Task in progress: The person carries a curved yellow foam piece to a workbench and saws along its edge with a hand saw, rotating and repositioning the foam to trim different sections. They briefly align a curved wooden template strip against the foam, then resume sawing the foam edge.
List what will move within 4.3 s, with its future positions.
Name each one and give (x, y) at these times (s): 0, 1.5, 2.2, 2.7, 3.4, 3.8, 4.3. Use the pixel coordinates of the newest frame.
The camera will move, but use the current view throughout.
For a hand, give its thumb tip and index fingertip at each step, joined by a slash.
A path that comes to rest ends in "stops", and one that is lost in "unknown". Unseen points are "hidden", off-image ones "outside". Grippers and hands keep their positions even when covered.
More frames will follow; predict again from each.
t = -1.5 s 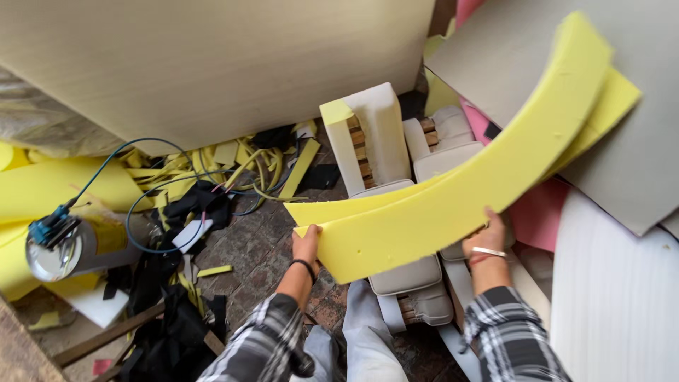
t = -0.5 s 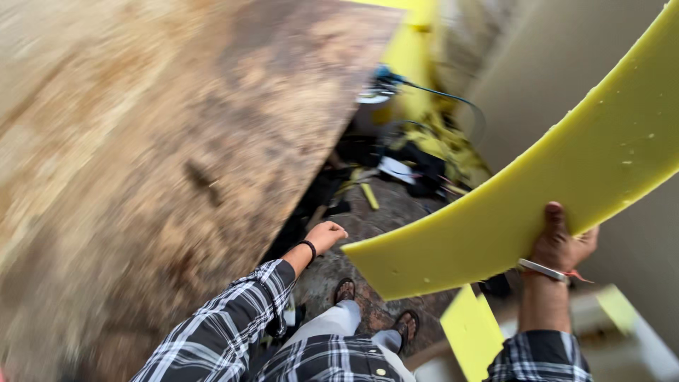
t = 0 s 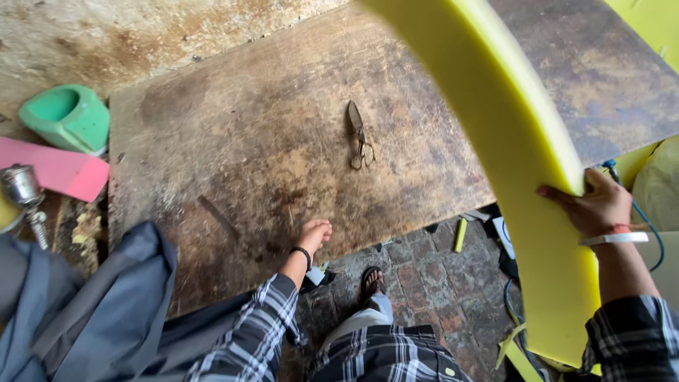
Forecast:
curved yellow foam piece: (515, 143) (382, 80) (382, 80) (382, 80) (382, 80) (411, 97) (408, 107)
large metal scissors: (360, 136) (233, 212) (196, 202) (196, 204) (216, 204) (228, 204) (228, 204)
long hacksaw blade: (220, 218) (220, 218) (244, 217) (302, 197) (660, 306) (633, 210) (563, 180)
left hand: (333, 222)/(333, 220) (247, 231)/(245, 235) (219, 222)/(216, 224) (221, 221)/(218, 224) (466, 205)/(468, 187) (583, 185)/(574, 150) (554, 196)/(543, 150)
right hand: (545, 189)/(568, 185) (332, 196)/(331, 191) (268, 245)/(278, 229) (327, 222)/(326, 216) (595, 343)/(586, 341) (620, 258)/(608, 258) (581, 226)/(573, 231)

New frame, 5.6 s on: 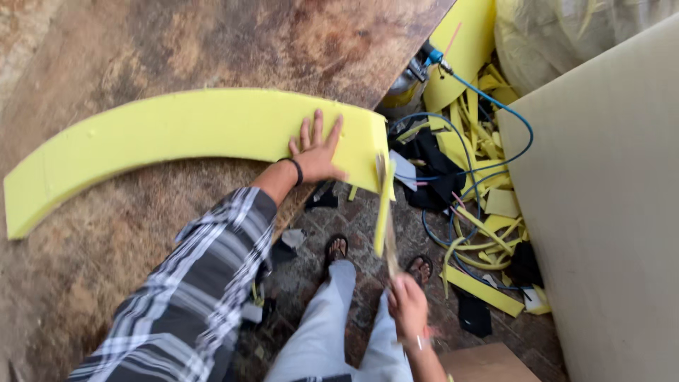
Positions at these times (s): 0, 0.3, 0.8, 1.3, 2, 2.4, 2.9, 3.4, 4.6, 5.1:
curved yellow foam piece: (196, 123) (206, 123) (306, 107) (321, 105) (320, 87) (335, 83) (322, 121) (336, 104) (331, 103) (347, 71)
long hacksaw blade: (387, 223) (448, 207) (466, 163) (513, 44) (495, 27) (475, 28) (427, 59) (400, 104) (348, 126) (329, 186)
left hand: (346, 178)/(340, 115) (343, 168)/(371, 108) (458, 70)/outside (425, 60)/(427, 12) (444, 32)/outside (441, 13)/outside (324, 155)/(319, 120) (376, 102)/(370, 67) (290, 207)/(281, 176) (310, 157)/(301, 127)
right hand: (396, 269)/(391, 274) (424, 272)/(415, 273) (430, 218)/(424, 217) (455, 114)/(446, 120) (439, 97)/(431, 105) (413, 114)/(407, 122) (381, 137)/(377, 146) (376, 156)/(371, 162) (334, 205)/(331, 212) (327, 224)/(324, 229)

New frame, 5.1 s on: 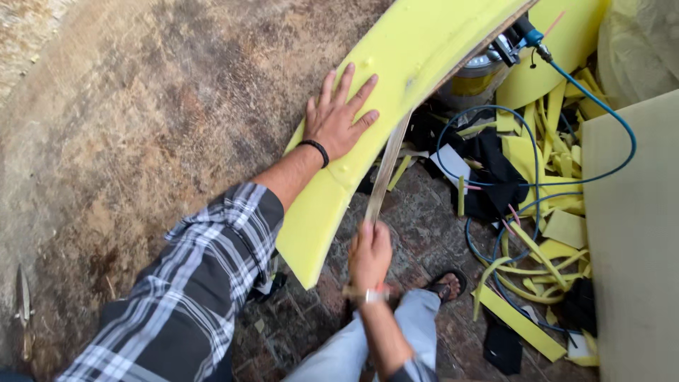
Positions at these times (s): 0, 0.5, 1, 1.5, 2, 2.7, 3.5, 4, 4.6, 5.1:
curved yellow foam piece: (419, 48) (404, 78) (381, 116) hidden hidden (359, 76) (288, 74) (290, 75) (299, 79) (303, 103)
long hacksaw blade: (390, 154) (375, 175) (367, 168) (348, 212) (317, 283) (410, 263) (522, 161) (512, 136) (450, 192) (525, 174)
left hand: (377, 115)/(374, 78) (375, 95)/(383, 72) (373, 83)/(386, 63) unknown
right hand: (379, 196)/(375, 202) (357, 235)/(353, 245) (348, 255)/(345, 262) (328, 305)/(322, 312) (313, 340)/(310, 342) (368, 321)/(365, 317) (493, 227)/(483, 230) (460, 221)/(448, 231) (424, 253)/(413, 261) (474, 243)/(461, 245)

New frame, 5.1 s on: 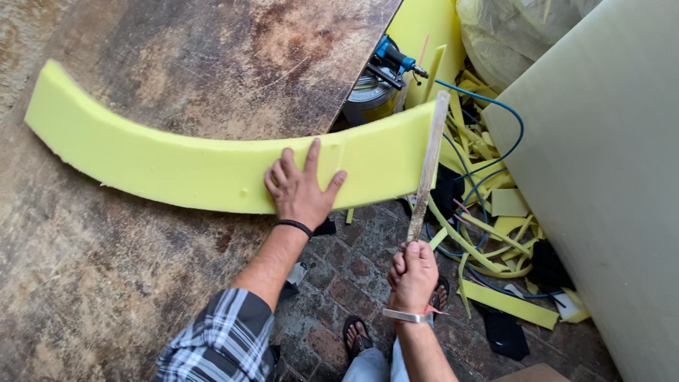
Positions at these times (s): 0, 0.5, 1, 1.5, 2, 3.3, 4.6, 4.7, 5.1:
curved yellow foam piece: (217, 175) (221, 173) (229, 170) (229, 170) (227, 170) (217, 171) (201, 216) (235, 212) (267, 192)
long hacksaw blade: (429, 170) (428, 132) (413, 113) (404, 162) (396, 167) (419, 96) (463, 151) (429, 140) (403, 66)
left hand: (343, 175)/(314, 140) (361, 154)/(336, 123) (355, 157)/(334, 127) (353, 160)/(333, 127) (356, 155)/(335, 124) (362, 154)/(341, 124) (360, 117)/(317, 99) (348, 96)/(308, 85) (358, 101)/(351, 64)
right hand: (414, 242)/(405, 248) (426, 197)/(419, 204) (414, 182)/(408, 190) (408, 208)/(405, 221) (404, 240)/(400, 253) (421, 176)/(414, 187) (438, 222)/(428, 229) (428, 203)/(418, 211) (402, 127)/(395, 137)

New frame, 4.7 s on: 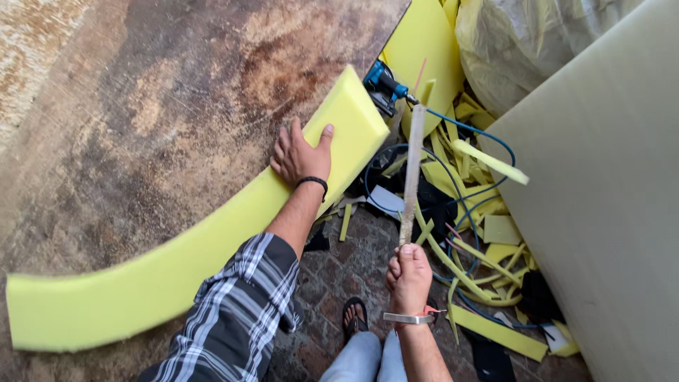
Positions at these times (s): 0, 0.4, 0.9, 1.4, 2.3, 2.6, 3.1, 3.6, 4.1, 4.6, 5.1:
curved yellow foam piece: (217, 244) (249, 226) (269, 200) (285, 198) (287, 219) (259, 225) (277, 198) (322, 146) (330, 128) (307, 156) (336, 104)
long hacksaw blade: (413, 178) (390, 102) (382, 67) (367, 94) (331, 198) (331, 169) (339, 151) (344, 164) (327, 205) (308, 239) (338, 183)
left hand: (333, 131)/(295, 118) (343, 137)/(337, 100) (347, 105)/(343, 74) (343, 89)/(342, 64) (327, 73)/(340, 59) (264, 245)/(262, 202) (298, 189)/(289, 160) (331, 117)/(318, 94) (320, 80)/(313, 63) (279, 240)/(277, 207) (332, 125)/(331, 100)
right hand: (408, 241)/(399, 248) (388, 162)/(380, 171) (380, 150)/(373, 159) (360, 178)/(355, 188) (317, 255)/(313, 264) (318, 247)/(313, 256) (321, 236)/(316, 248) (336, 231)/(331, 240) (320, 257)/(316, 266) (304, 282)/(299, 290) (327, 241)/(324, 249)

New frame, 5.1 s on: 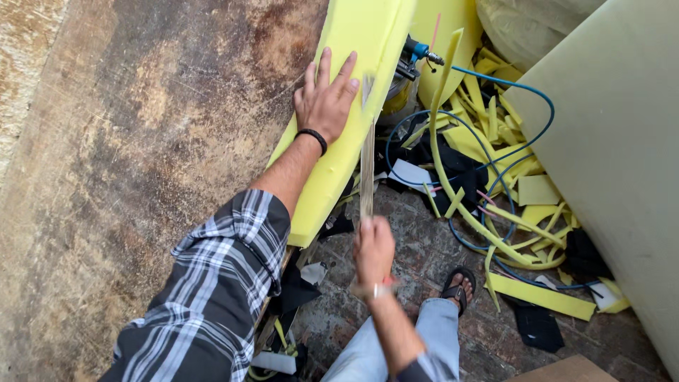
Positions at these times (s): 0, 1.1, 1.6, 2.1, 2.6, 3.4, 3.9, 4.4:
curved yellow foam piece: (359, 58) (357, 108) (365, 76) (359, 96) (361, 61) (530, 212) outside outside
long hacksaw blade: (368, 149) (330, 209) (346, 257) (513, 244) (656, 332) outside outside outside
left hand: (357, 83)/(352, 55) (351, 55)/(369, 47) (350, 83)/(365, 61) (339, 208)/(305, 166) (292, 208)/(263, 184) (603, 221)/(596, 206) outside outside
right hand: (364, 213)/(361, 222) (315, 283)/(310, 295) (342, 313)/(338, 322) (486, 334)/(477, 339) outside outside outside outside

